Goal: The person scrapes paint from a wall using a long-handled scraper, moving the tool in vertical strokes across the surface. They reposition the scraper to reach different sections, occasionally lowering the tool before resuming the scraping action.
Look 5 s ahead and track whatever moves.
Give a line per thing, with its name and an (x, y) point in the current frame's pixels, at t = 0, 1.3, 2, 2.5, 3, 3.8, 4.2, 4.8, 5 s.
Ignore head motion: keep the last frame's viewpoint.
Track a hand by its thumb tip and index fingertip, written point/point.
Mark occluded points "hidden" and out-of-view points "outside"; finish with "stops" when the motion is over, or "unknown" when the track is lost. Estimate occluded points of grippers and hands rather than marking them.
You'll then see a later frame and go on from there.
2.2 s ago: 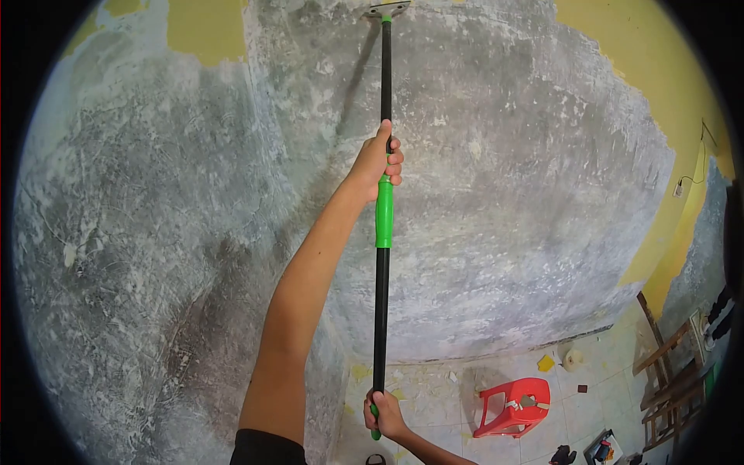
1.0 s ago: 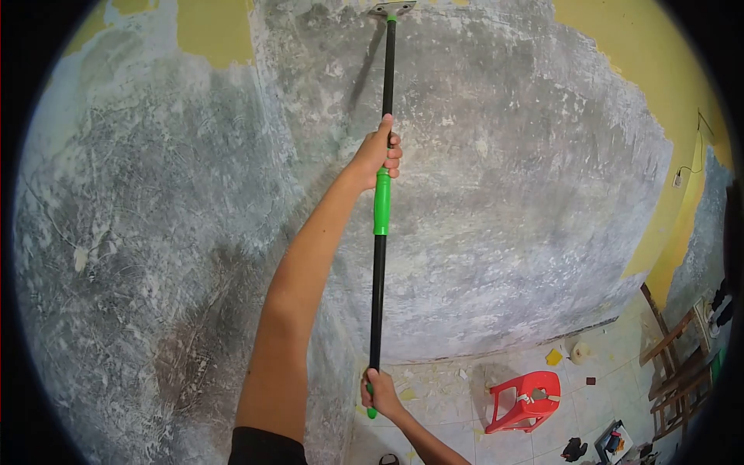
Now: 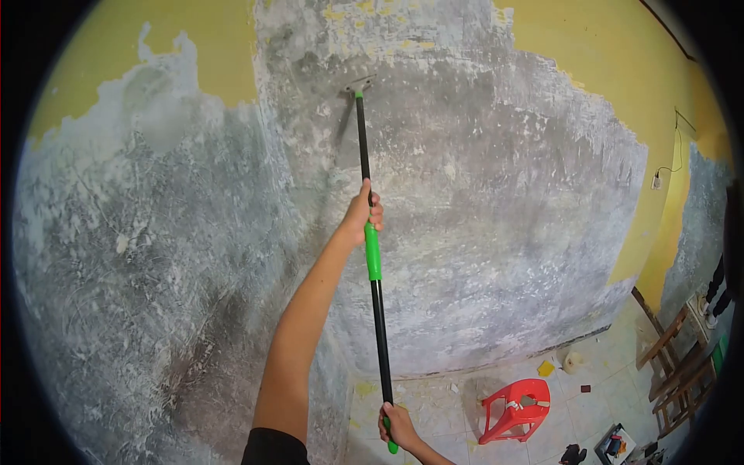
long-handled black and green scraper: (373, 256) (441, 214) (446, 214) (443, 170) (435, 212) (423, 210) (438, 171) (433, 233) (421, 232)
left hand: (367, 178)/(373, 200) (435, 141)/(442, 162) (446, 144)/(449, 166) (439, 105)/(442, 126) (433, 139)/(436, 160) (422, 138)/(425, 161) (427, 102)/(434, 125) (429, 161)/(433, 184) (420, 159)/(423, 183)
right hand: (387, 403)/(382, 418) (439, 369)/(435, 380) (439, 355)/(435, 368) (444, 314)/(440, 331) (436, 356)/(425, 374) (423, 340)/(416, 361) (449, 310)/(444, 333) (438, 368)/(433, 389) (421, 368)/(416, 389)

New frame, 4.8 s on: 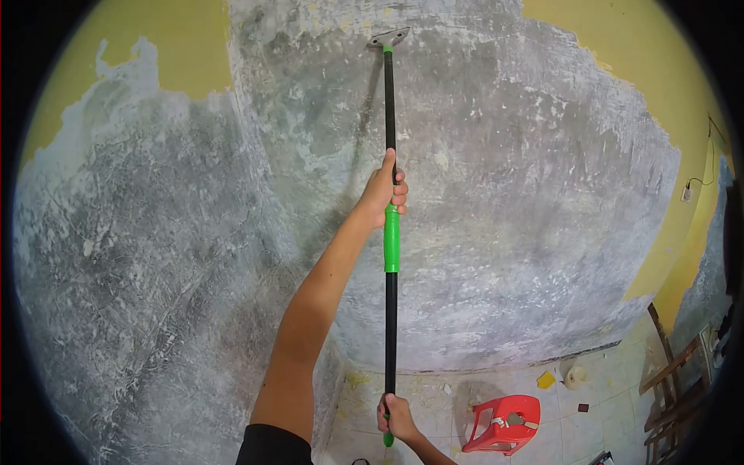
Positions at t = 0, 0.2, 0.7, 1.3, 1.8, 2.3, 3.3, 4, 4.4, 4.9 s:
long-handled black and green scraper: (392, 242) (376, 240) (368, 232) (362, 218) (352, 214) (307, 183) (300, 164) (285, 186) (288, 182) (301, 154)
left hand: (391, 150)/(396, 180) (379, 149)/(383, 178) (368, 145)/(373, 175) (364, 131)/(367, 161) (353, 123)/(358, 151) (309, 99)/(314, 126) (309, 83)/(316, 108) (294, 103)/(298, 128) (298, 101)/(300, 127) (307, 75)/(315, 98)
right hand: (389, 393)/(381, 413) (370, 390)/(363, 410) (370, 375)/(365, 395) (365, 362)/(359, 383) (353, 374)/(346, 395) (318, 340)/(313, 363) (307, 315)/(302, 340) (294, 340)/(286, 363) (296, 327)/(289, 351) (319, 312)/(311, 341)

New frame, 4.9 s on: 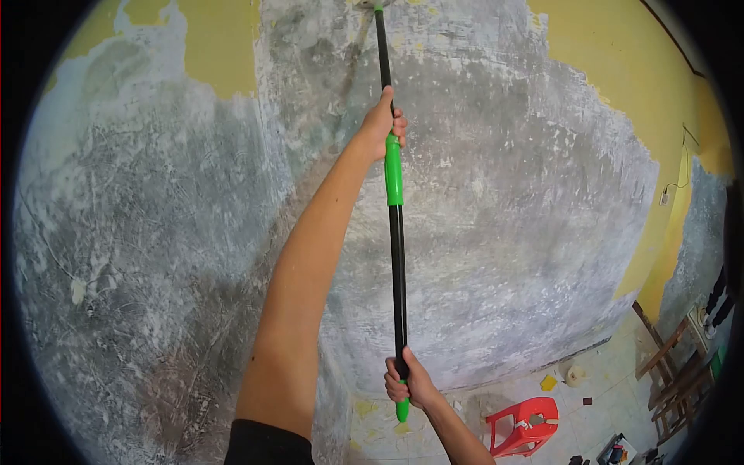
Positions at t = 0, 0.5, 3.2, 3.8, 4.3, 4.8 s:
long-handled black and green scraper: (394, 177) (424, 305) (534, 364) (415, 155) (415, 175) (404, 182)
left hand: (388, 90)/(396, 117) (406, 301)/(433, 306) (499, 227)/(499, 244) (407, 79)/(413, 99) (411, 88)/(413, 112) (405, 93)/(405, 117)
right hand: (407, 348)/(399, 380) (423, 453)/outside outside (429, 402)/(413, 423) (415, 408)/(403, 436) (404, 391)/(390, 421)

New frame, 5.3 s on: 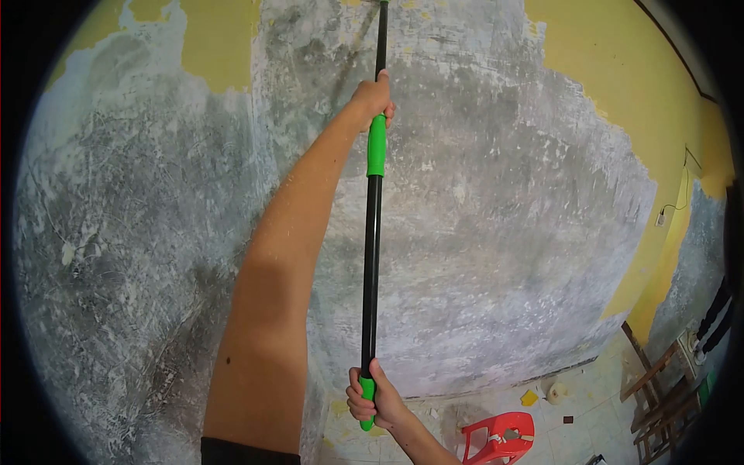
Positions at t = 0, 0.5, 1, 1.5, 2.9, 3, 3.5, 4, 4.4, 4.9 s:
long-handled black and green scraper: (377, 151) (343, 178) (324, 181) (312, 181) (345, 179) (333, 178) (344, 154) (349, 195) (351, 175) (333, 173)
left hand: (386, 72)/(387, 97) (354, 92)/(356, 119) (341, 97)/(341, 122) (332, 101)/(333, 128) (344, 94)/(349, 121) (344, 94)/(348, 122) (351, 75)/(358, 102) (358, 106)/(363, 129) (367, 90)/(368, 111) (357, 90)/(355, 112)
right hand: (375, 359)/(360, 392) (348, 384)/(329, 404) (324, 367)/(313, 395) (309, 347)/(297, 374) unknown

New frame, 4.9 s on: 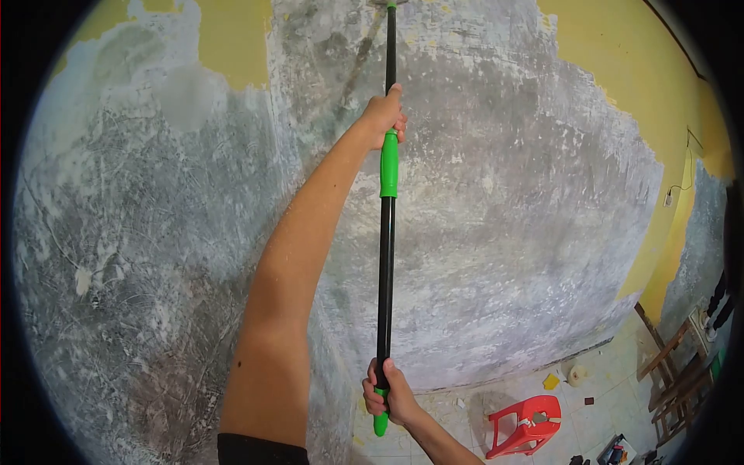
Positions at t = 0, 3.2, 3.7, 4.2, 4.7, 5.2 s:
long-handled black and green scraper: (389, 170) hidden (523, 330) (529, 203) (527, 195) (523, 179)

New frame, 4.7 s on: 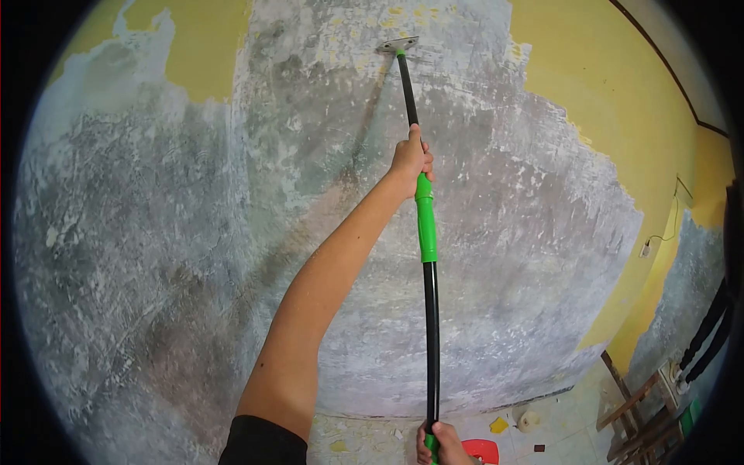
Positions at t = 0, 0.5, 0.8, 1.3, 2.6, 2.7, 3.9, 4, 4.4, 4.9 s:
long-handled black and green scraper: (427, 230) (418, 212) (400, 227) (368, 231) (374, 219) (373, 217) (382, 209) (385, 211) (387, 208) (392, 193)
left hand: (413, 125)/(424, 148) (406, 107)/(415, 132) (397, 120)/(404, 144) (379, 123)/(382, 148) (379, 113)/(383, 140) (377, 112)/(381, 139) (388, 102)/(392, 129) (392, 103)/(394, 131) (392, 103)/(395, 130) (395, 89)/(398, 115)
right hand: (436, 423)/(427, 441) (425, 407)/(412, 431) (403, 416)/(386, 437) (364, 414)/(351, 443) (376, 388)/(365, 420) (371, 389)/(360, 420) (376, 388)/(361, 419) (379, 389)/(364, 421) (384, 380)/(372, 413) (391, 371)/(378, 406)

